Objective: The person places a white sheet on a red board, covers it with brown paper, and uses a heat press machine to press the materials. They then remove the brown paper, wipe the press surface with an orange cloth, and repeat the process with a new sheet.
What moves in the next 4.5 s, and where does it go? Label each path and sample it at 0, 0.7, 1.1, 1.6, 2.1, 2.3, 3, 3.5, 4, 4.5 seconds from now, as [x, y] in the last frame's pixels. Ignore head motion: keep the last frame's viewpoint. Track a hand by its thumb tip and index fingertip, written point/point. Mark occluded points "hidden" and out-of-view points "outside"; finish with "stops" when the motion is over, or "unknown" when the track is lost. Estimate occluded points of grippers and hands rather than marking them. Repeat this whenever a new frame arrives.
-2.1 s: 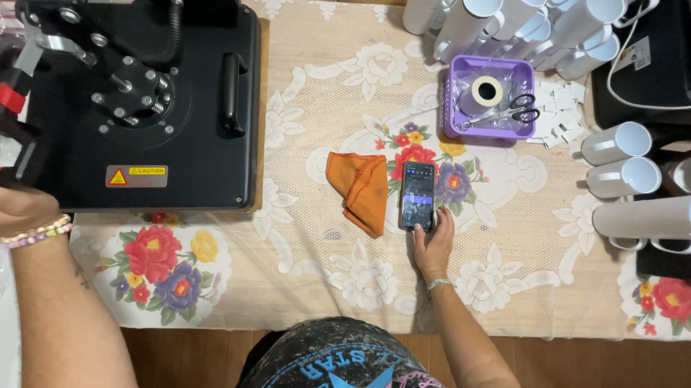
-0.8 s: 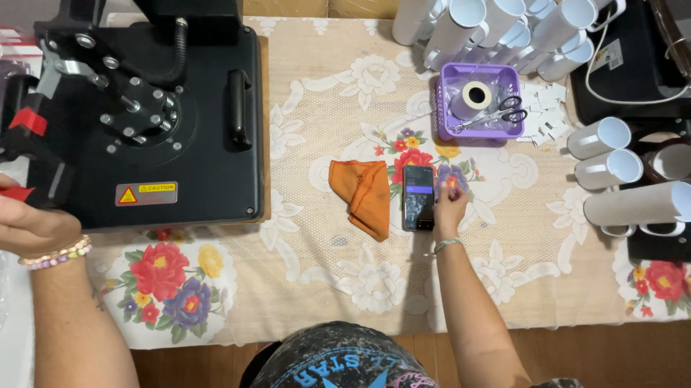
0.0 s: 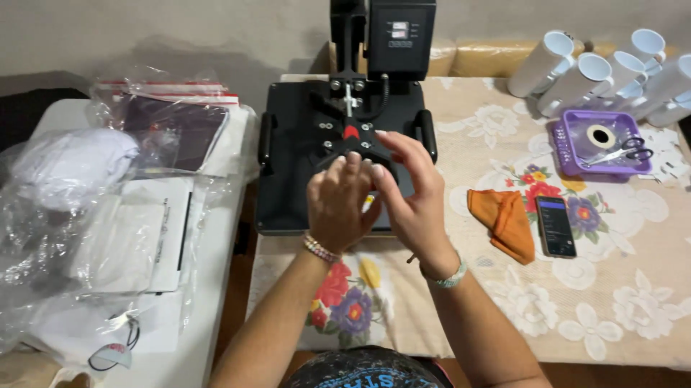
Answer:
right hand: [375, 172]/[376, 140] [333, 149]/[344, 143] [336, 149]/[343, 152] [332, 147]/[332, 142] [335, 145]/[335, 150] [332, 147]/[331, 153] [333, 147]/[328, 136] [335, 147]/[329, 147] stops

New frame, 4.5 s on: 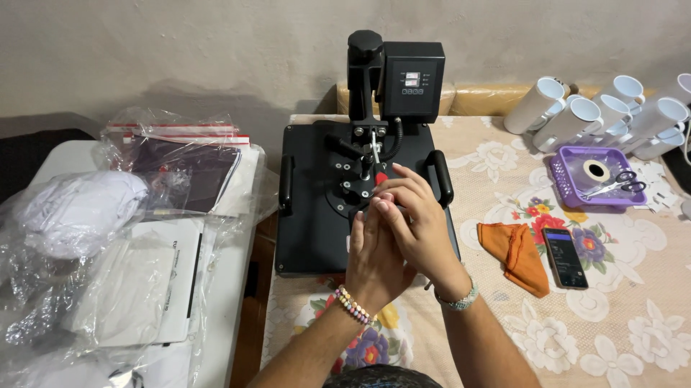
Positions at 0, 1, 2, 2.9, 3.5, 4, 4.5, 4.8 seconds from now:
left hand: [422, 251]/[402, 208] [414, 247]/[401, 211] [413, 246]/[402, 207] [413, 248]/[399, 210] [342, 272]/[360, 222] [333, 257]/[334, 206] [355, 238]/[359, 211] [403, 254]/[395, 209]
right hand: [379, 198]/[373, 201] [375, 203]/[386, 200] [370, 207]/[386, 209] [372, 204]/[390, 215] [413, 192]/[396, 173] [390, 203]/[383, 187] [400, 217]/[379, 198] [419, 216]/[398, 181]

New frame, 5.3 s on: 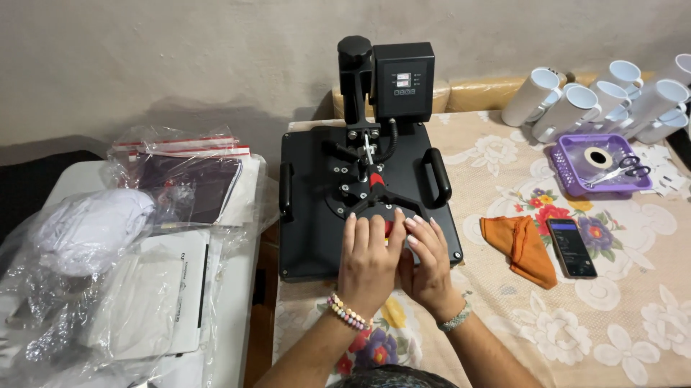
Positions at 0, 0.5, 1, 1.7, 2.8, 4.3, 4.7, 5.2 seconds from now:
left hand: [391, 234]/[399, 214] [439, 233]/[402, 234] [439, 228]/[397, 234] [435, 216]/[396, 229] [434, 223]/[398, 216] [433, 227]/[400, 216] [433, 224]/[397, 220] [432, 221]/[398, 220]
right hand: [404, 252]/[410, 240] [450, 281]/[466, 264] [494, 270]/[505, 252] [499, 265]/[505, 248] [426, 163]/[433, 148] stops

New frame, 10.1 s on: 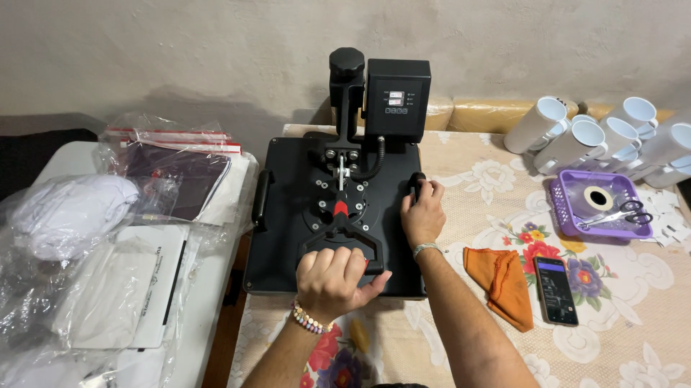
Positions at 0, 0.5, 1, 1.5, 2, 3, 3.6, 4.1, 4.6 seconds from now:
right hand: [409, 196]/[421, 179] [410, 195]/[419, 184] [425, 195]/[428, 191] [456, 198]/[455, 204] [384, 133]/[402, 141] [392, 133]/[405, 140] stops

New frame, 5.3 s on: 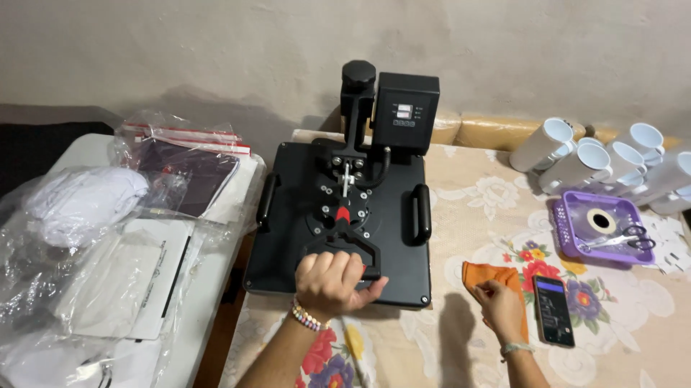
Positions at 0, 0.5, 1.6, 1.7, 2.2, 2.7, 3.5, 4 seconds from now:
orange cloth: [500, 289] [505, 292] [496, 294] [496, 293] [493, 290] [490, 288] [397, 277] [257, 273]
left hand: [384, 281]/[352, 266] [380, 283]/[349, 258] [356, 277]/[324, 263] [354, 277]/[323, 262] [348, 278]/[319, 262] [359, 279]/[328, 261] [381, 284]/[354, 257] [369, 273]/[354, 255]
right hand: [474, 287]/[477, 289] [479, 305]/[489, 295] [461, 315]/[468, 305] [461, 315]/[468, 305] [461, 315]/[467, 305] [462, 313]/[467, 304] [395, 287]/[403, 274] [272, 298]/[273, 272]

